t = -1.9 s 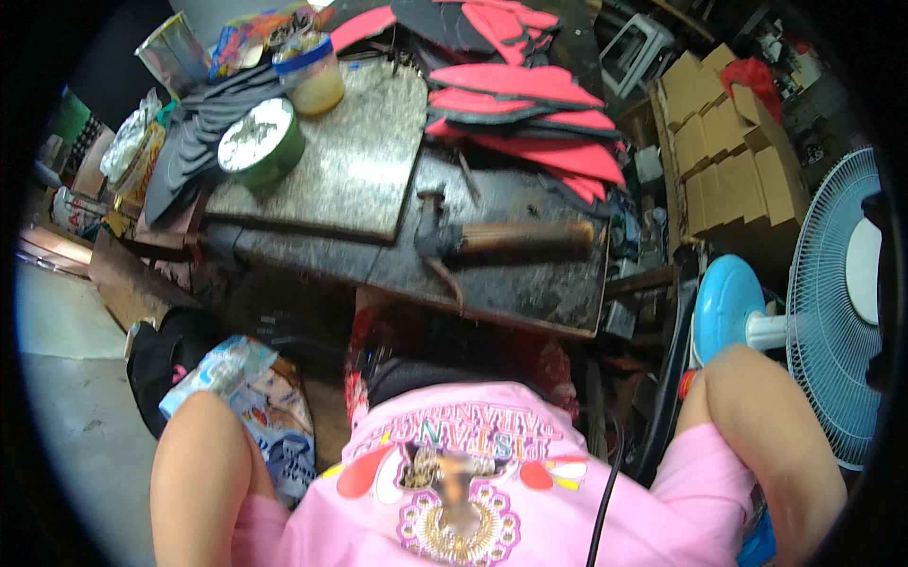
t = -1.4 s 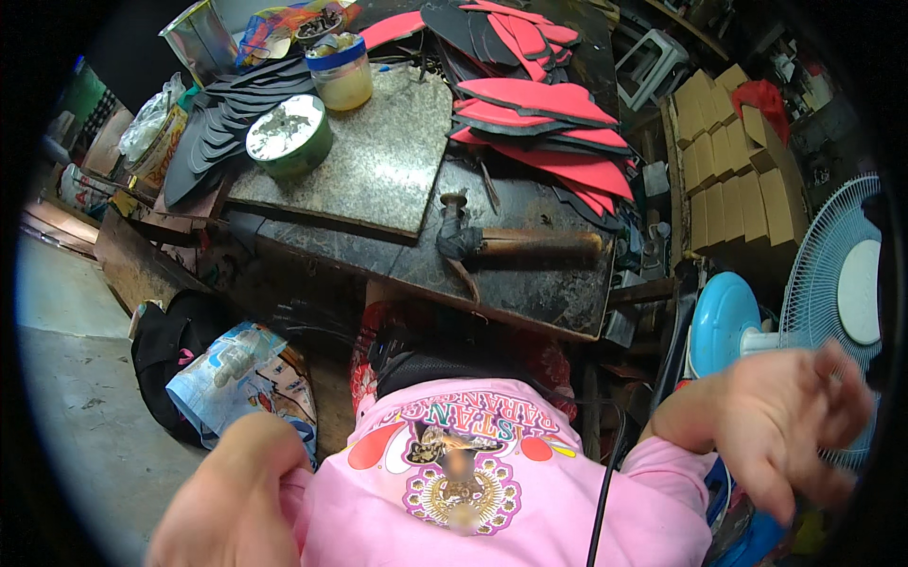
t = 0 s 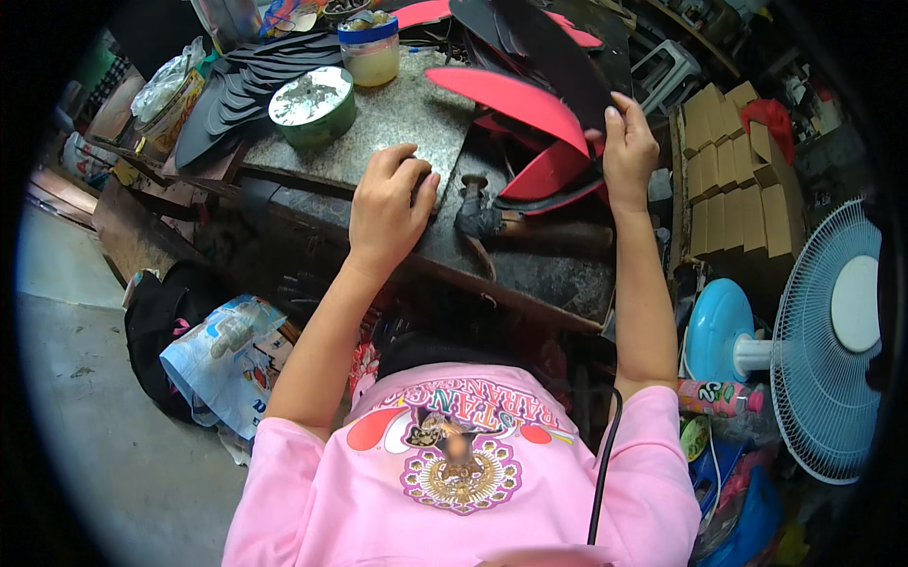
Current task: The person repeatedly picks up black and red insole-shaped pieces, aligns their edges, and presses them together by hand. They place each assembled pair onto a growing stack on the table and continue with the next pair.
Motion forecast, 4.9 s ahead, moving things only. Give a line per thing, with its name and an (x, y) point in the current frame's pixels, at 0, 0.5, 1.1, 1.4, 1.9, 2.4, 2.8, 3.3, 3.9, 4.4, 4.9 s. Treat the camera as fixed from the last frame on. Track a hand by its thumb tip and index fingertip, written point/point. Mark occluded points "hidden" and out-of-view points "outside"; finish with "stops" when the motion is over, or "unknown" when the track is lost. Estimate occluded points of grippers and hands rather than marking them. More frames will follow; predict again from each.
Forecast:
black and red insole-shaped piece: (556, 60) (558, 42) (722, 140) (667, 248) (639, 272) (625, 297) (632, 297) (642, 304) (625, 299) (631, 304) (629, 307)
black and red insole-shaped piece: (511, 99) (505, 80) (490, 78) (510, 94) hidden hidden hidden hidden hidden hidden hidden
bunch of red and black insole-shaped pieces: (550, 176) (554, 166) (570, 162) (559, 163) stops
left hand: (432, 177)/(425, 168) (538, 183)/(544, 130) (561, 155)/(542, 88) (536, 225)/(542, 175) (547, 290)/(552, 278) (526, 274)/(524, 268) (530, 280)/(535, 260) (529, 292)/(525, 278) (509, 294)/(498, 291) (523, 284)/(522, 274) (523, 284)/(520, 277)
right hand: (613, 102)/(608, 89) (594, 78)/(586, 67) (684, 157)/(684, 141) (624, 249)/(627, 236) (608, 286)/(575, 273) (602, 299)/(584, 287) (607, 295)/(594, 280) (606, 300)/(603, 281) (604, 303)/(598, 287) stops

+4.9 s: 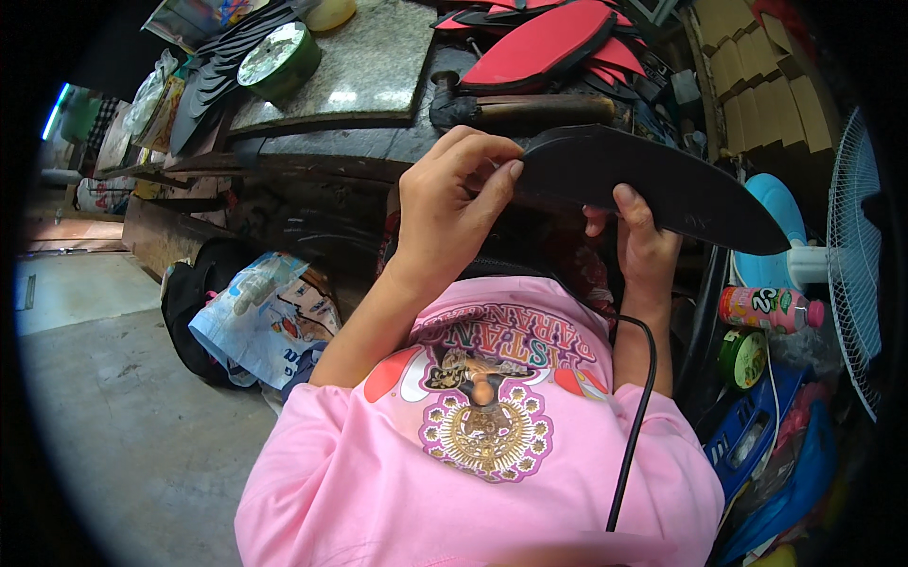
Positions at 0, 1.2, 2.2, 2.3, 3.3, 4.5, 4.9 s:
black and red insole-shaped piece: (645, 181) (639, 179) (629, 186) (629, 186) (583, 176) (573, 201) (562, 177)
left hand: (512, 168)/(508, 161) (516, 168)/(516, 160) (521, 175)/(519, 162) (521, 177)/(520, 164) (533, 183)/(529, 176) (541, 185)/(544, 159) (532, 182)/(532, 164)
right hand: (614, 183)/(606, 170) (598, 184)/(592, 168) (583, 186)/(576, 178) (582, 187)/(576, 179) (605, 158)/(627, 118) (570, 173)/(576, 167) (578, 152)/(588, 142)

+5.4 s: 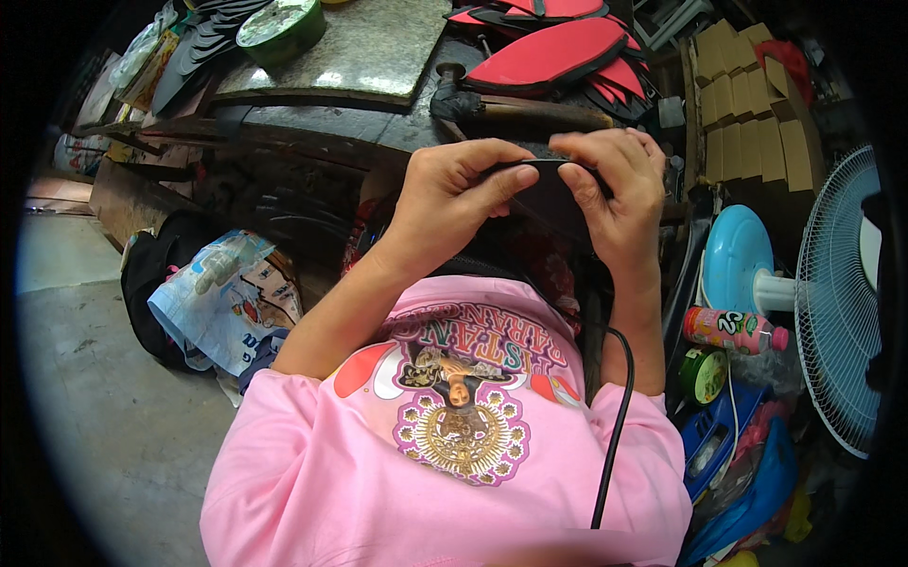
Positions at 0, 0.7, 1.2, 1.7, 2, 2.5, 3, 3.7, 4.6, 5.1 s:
wooden-handled hammer: (504, 111) (504, 111) (502, 95) (434, 31) (448, 52) (459, 54) (497, 111) (507, 128) stops
black and red insole-shaped piece: (550, 191) (574, 121) (370, 145) (365, 154) (365, 149) (374, 138) (324, 141) (490, 29) outside outside
left hand: (529, 175)/(528, 163) (543, 168)/(540, 114) (354, 116)/(358, 85) (350, 121)/(361, 100) (346, 108)/(357, 89) (351, 106)/(361, 90) (299, 105)/(306, 82) (441, 135)/(453, 86) (436, 74)/(425, 59) (458, 60)/(439, 39)
right hand: (557, 164)/(571, 163) (604, 90)/(617, 106) (533, 110)/(538, 80) (455, 36)/(448, 8) (470, 69)/(467, 38) (500, 74)/(490, 38) (532, 138)/(525, 98) (609, 86)/(603, 57) (498, 27)/outside (540, 28)/(528, 14)

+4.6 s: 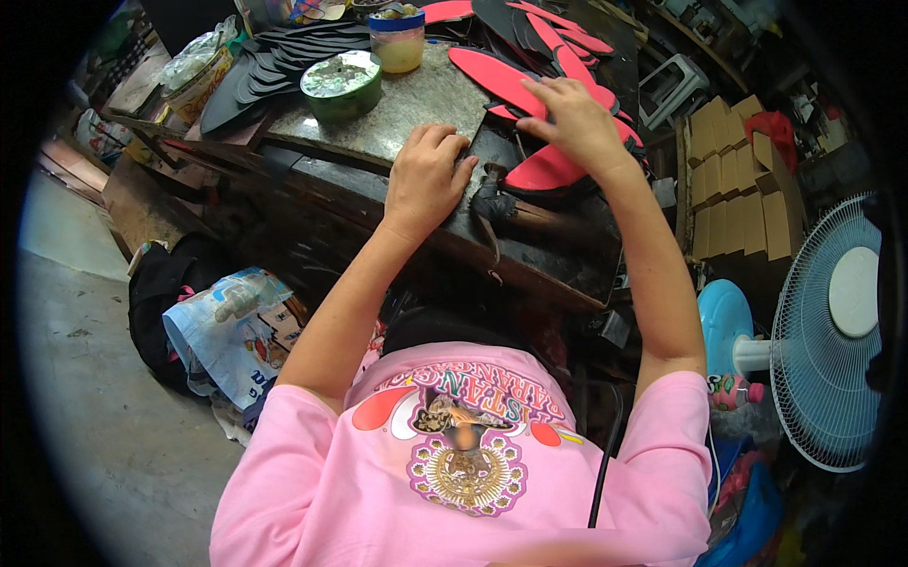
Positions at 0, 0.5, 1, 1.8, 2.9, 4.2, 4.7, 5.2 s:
black and red insole-shaped piece: (502, 82) (497, 78) (568, 197) (600, 188) (604, 207) (618, 233) (622, 236) (622, 240)
left hand: (471, 159)/(463, 144) (499, 155)/(482, 131) (518, 191)/(517, 189) (493, 195)/(491, 173) (490, 209)/(487, 206) (514, 211)/(508, 207) (512, 211)/(511, 199) (520, 218)/(518, 202)
right hand: (526, 120)/(530, 85) (567, 132)/(557, 117) (575, 194)/(570, 182) (606, 191)/(599, 182) (605, 212)/(595, 196) (600, 235)/(592, 211) (595, 235)/(589, 213) (587, 235)/(583, 215)

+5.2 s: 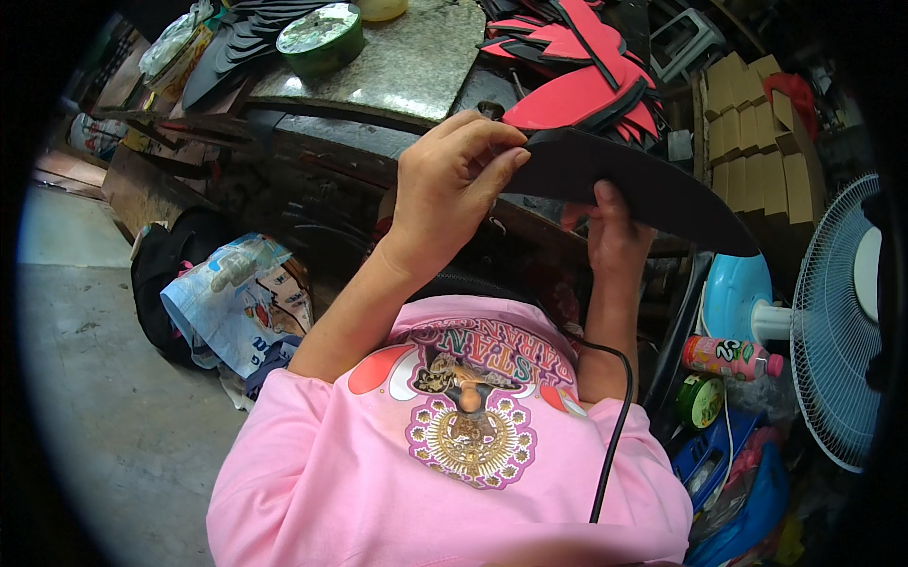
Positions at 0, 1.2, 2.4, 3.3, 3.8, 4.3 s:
wooden-handled hammer: (501, 120) (501, 120) (501, 120) (501, 120) (528, 157) (471, 68)
black and red insole-shaped piece: (634, 181) (611, 183) (569, 218) (568, 187) (395, 160) (387, 172)
left hand: (518, 158)/(515, 140) (534, 163)/(538, 160) (550, 196)/(551, 180) (467, 105)/(477, 121) (399, 111)/(393, 83) (385, 126)/(379, 102)
right hand: (596, 178)/(590, 156) (585, 187)/(586, 147) (566, 185)/(578, 183) (591, 145)/(598, 151) (554, 183)/(560, 148) (488, 84)/(490, 60)

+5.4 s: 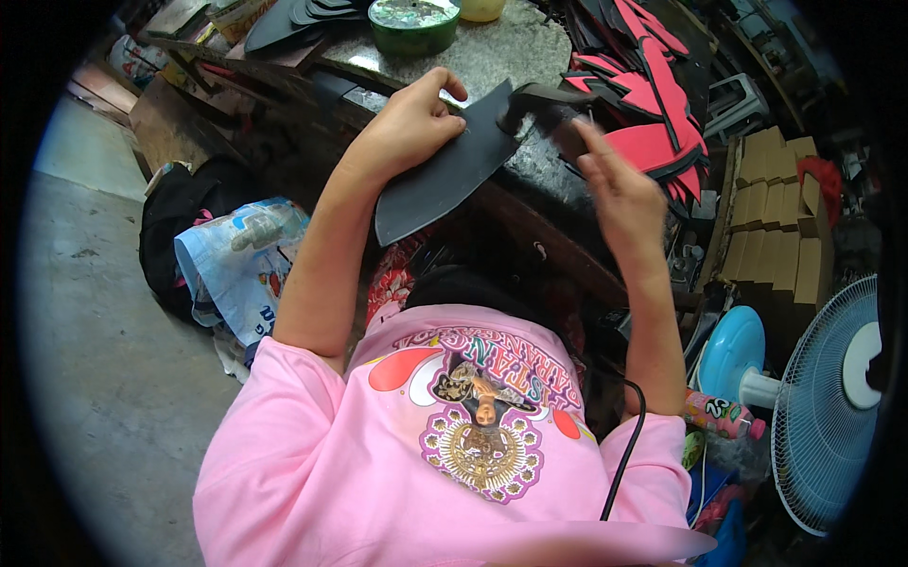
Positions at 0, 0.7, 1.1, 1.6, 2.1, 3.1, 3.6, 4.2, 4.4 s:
wooden-handled hammer: (562, 128) (607, 73) (580, 171) (584, 191) stops
black and red insole-shaped piece: (448, 170) (438, 180) (410, 150) (693, 123) (641, 81) (641, 73) stops
left hand: (459, 121)/(457, 99) (451, 142)/(449, 116) (404, 109)/(404, 73) (550, 135)/(538, 70) (511, 116)/(511, 103) (514, 123)/(512, 120) stops
right hand: (583, 153)/(584, 115) (624, 114)/(622, 79) (596, 204)/(597, 167) (679, 159)/(682, 139) (648, 118)/(663, 93) (643, 120)/(655, 97) (645, 114)/(658, 92) (644, 113)/(657, 90) unknown

